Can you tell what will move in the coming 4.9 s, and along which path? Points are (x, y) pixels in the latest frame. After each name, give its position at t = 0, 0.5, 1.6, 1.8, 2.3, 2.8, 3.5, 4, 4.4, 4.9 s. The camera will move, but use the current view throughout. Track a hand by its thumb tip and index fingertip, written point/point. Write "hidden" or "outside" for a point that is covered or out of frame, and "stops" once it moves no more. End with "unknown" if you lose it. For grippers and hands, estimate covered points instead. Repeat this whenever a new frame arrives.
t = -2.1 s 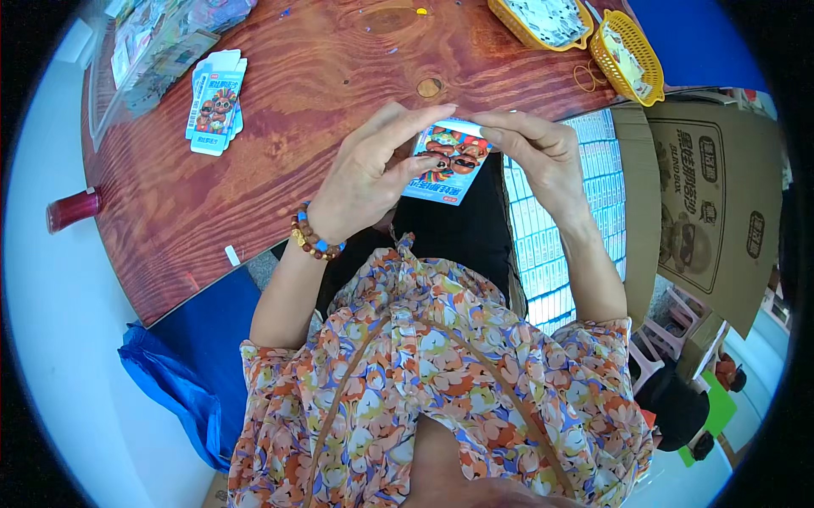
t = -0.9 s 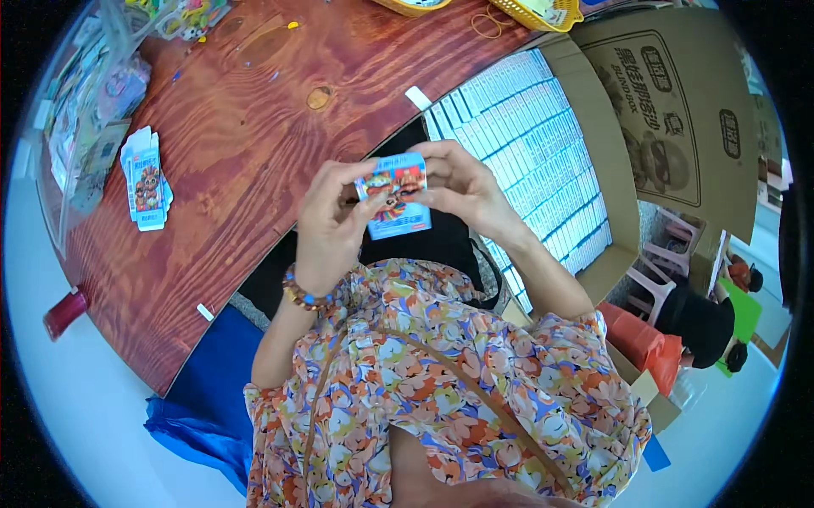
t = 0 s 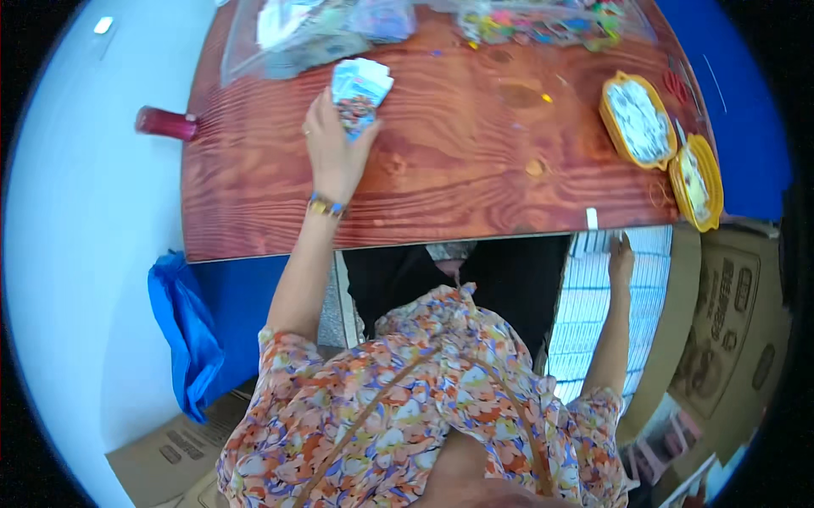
blue cartoon-printed small box: (359, 102) (348, 95) (411, 194) (418, 202) (435, 269) (442, 250) (457, 204) (461, 189) (441, 151) (353, 151)
left hand: (373, 121)/(331, 88) (369, 122)/(307, 79) (399, 193)/(382, 142) (411, 200)/(402, 148) (434, 254)/(426, 206) (438, 246)/(415, 184) (448, 199)/(443, 144) (455, 176)/(457, 137) (466, 183)/(393, 102) (386, 172)/(336, 131)
right hand: (613, 238)/(622, 231) (638, 251)/(641, 236) (451, 168)/(445, 154) (454, 178)/(448, 161) (481, 210)/(471, 207) (483, 203)/(463, 183) (485, 173)/(466, 137) (483, 158)/(470, 142) (449, 147)/(432, 145) outside

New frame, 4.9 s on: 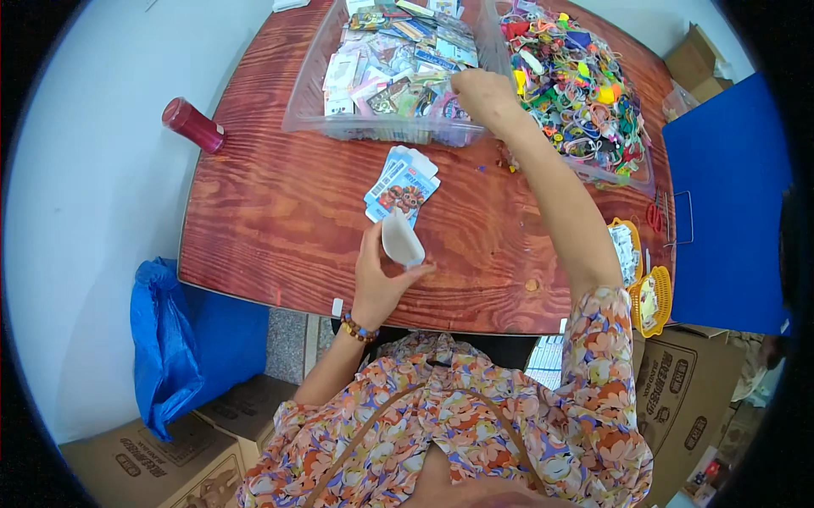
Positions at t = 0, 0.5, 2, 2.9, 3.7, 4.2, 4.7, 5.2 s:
blue cartoon-printed small box: (401, 241) (402, 242) (459, 231) (486, 202) (472, 198) (471, 203) (497, 217) (504, 225)
purple card packet: (450, 109) (454, 106) (458, 222) (487, 191) (472, 192) (470, 197) (488, 214) (504, 230)
small green toy: hidden hidden hidden hidden hidden (526, 104) (508, 192) hidden
left hand: (425, 268)/(389, 218) (427, 272)/(392, 222) (457, 256)/(441, 206) (483, 230)/(467, 178) (473, 227)/(454, 176) (470, 233)/(451, 179) (502, 246)/(489, 193) (506, 252)/(497, 201)
right hand: (458, 86)/(458, 84) (461, 95)/(463, 84) (556, 113)/(558, 101) (505, 199)/(518, 203) (554, 122)/(550, 117) (523, 108)/(532, 108) (507, 199)/(513, 194) (518, 220)/(518, 209)

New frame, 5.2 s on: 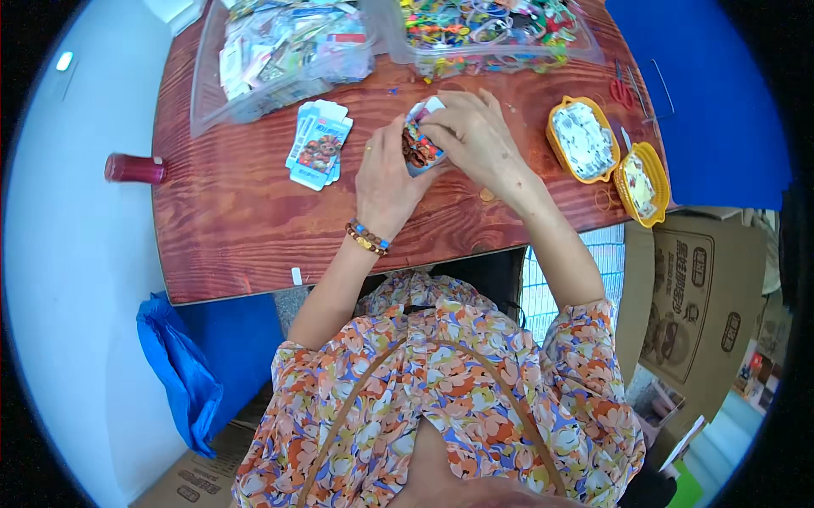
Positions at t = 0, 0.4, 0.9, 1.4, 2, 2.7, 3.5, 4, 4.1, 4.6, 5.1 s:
blue cartoon-printed small box: (424, 140) (455, 162) (479, 171) (497, 165) (481, 168) (486, 174) (476, 164) (464, 153) (465, 157) (456, 182) (454, 202)
purple card packet: (436, 145) (457, 155) (482, 166) (498, 159) (485, 162) (488, 168) (481, 156) (460, 143) hidden hidden hidden
small white sachet: hidden hidden (587, 134) (557, 145) hidden hidden hidden hidden hidden hidden hidden
left hand: (438, 167)/(404, 118) (463, 195)/(437, 143) (482, 202)/(462, 145) (491, 196)/(478, 141) (483, 198)/(465, 142) (485, 203)/(468, 144) (485, 198)/(461, 139) (472, 180)/(434, 127) (468, 186)/(438, 131) (437, 185)/(429, 147) (436, 204)/(439, 171)
right hand: (434, 129)/(431, 117) (582, 131)/(586, 118) (584, 129)/(587, 129) (565, 141)/(564, 143) (633, 158)/(635, 154) (640, 182)/(643, 180) (500, 157)/(495, 150) (470, 174)/(477, 148) (484, 169)/(484, 144) (483, 172)/(478, 157) (481, 179)/(471, 169)

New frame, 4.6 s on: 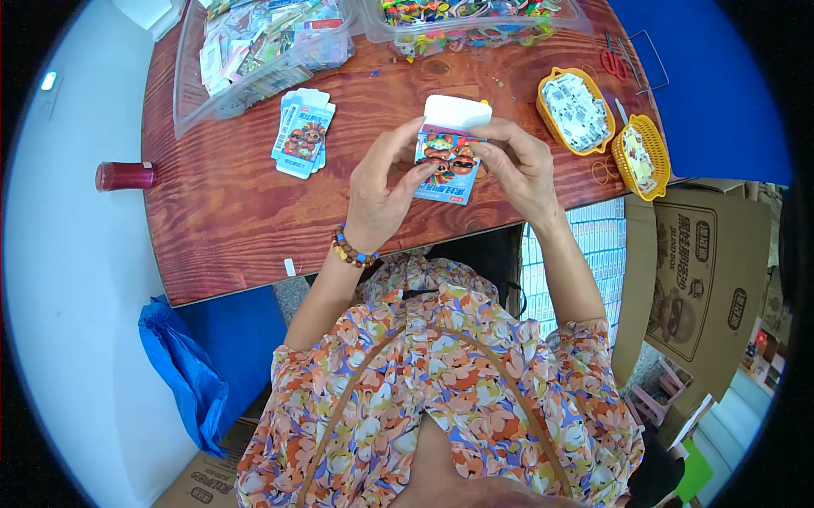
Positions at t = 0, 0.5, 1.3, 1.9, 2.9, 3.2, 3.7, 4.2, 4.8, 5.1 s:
blue cartoon-printed small box: (448, 160) (447, 180) (438, 193) (464, 208) hidden hidden hidden hidden hidden hidden
blue cartoon-printed small box: (304, 135) (304, 135) (304, 135) (304, 135) (304, 135) (308, 130) (337, 135) (405, 160) (420, 194) (422, 200)
left hand: (429, 164)/(419, 125) (429, 183)/(430, 149) (425, 190)/(412, 141) (449, 200)/(458, 168) (355, 170)/(337, 137) (325, 142)/(270, 116) (361, 155)/(295, 115) (417, 179)/(383, 140) (413, 195)/(405, 151) (413, 202)/(404, 158)
right hand: (475, 148)/(470, 132) (474, 155)/(463, 145) (468, 172)/(449, 156) (486, 198)/(477, 173) (560, 198)/(562, 197) (575, 195)/(576, 193) (577, 185)/(573, 169) (426, 165)/(427, 132) (443, 165)/(441, 147) (447, 148)/(441, 145)

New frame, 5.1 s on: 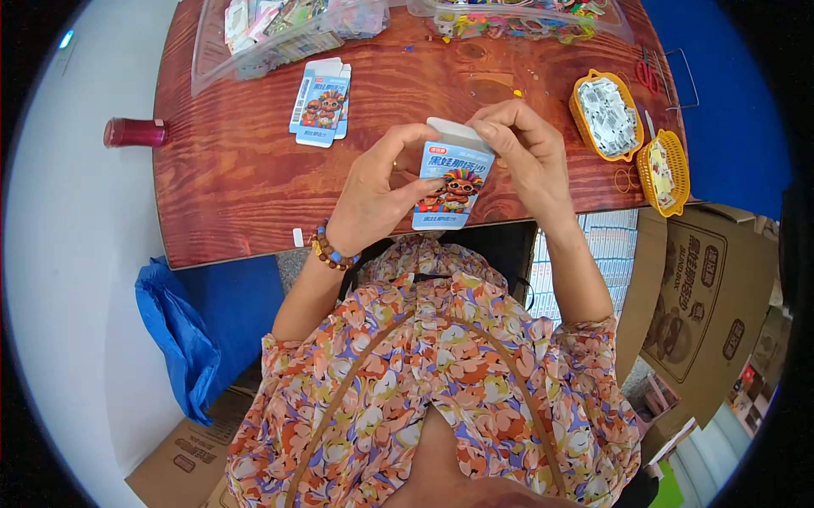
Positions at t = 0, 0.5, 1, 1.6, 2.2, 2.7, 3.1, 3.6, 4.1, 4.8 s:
blue cartoon-printed small box: (452, 182) (448, 191) (452, 199) (453, 190) (454, 199) (454, 184) (396, 117) (325, 139) (325, 130) (358, 95)
pink cartoon card packet: outside outside outside outside outside outside outside (353, 2) outside (366, 47)
left hand: (439, 183)/(435, 136) (443, 190)/(431, 136) (446, 198)/(447, 139) (445, 187)/(446, 137) (442, 190)/(447, 153) (436, 165)/(435, 129) (424, 153)/(366, 99) (375, 163)/(320, 124) (370, 152)/(317, 117) (395, 123)/(339, 84)
right hand: (483, 132)/(476, 127) (480, 152)/(465, 138) (481, 160)/(469, 144) (478, 178)/(462, 145) (484, 178)/(471, 156) (477, 151)/(464, 131) (412, 144)/(397, 144) (346, 12)/outside outside (392, 25)/(396, 11)

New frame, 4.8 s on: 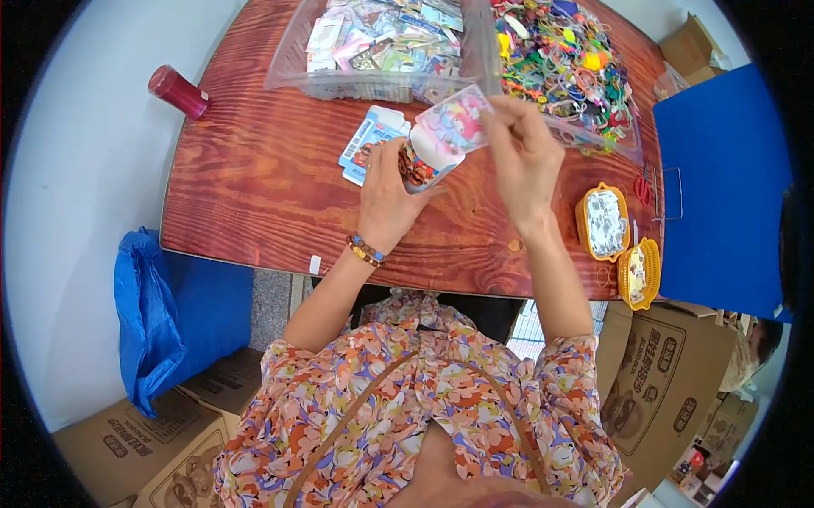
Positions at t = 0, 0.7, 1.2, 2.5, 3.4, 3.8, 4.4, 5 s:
blue cartoon-printed small box: (427, 159) (438, 175) (447, 165) (437, 163) (476, 163) (486, 193) (519, 220) (527, 227)
small yellow toy: (504, 44) (504, 44) (504, 44) (505, 46) (498, 164) hidden hidden hidden
left hand: (439, 190)/(408, 141) (437, 207)/(418, 155) (449, 198)/(426, 140) (442, 196)/(412, 143) (471, 197)/(457, 141) (486, 227)/(475, 168) (509, 250)/(513, 193) (515, 256)/(522, 200)
right hand: (484, 115)/(490, 104) (543, 90)/(546, 83) (521, 81)/(523, 82) (515, 62)/(519, 63) (516, 141)/(504, 134) (615, 193)/(615, 188) (612, 217)/(610, 219) (602, 215)/(601, 218)

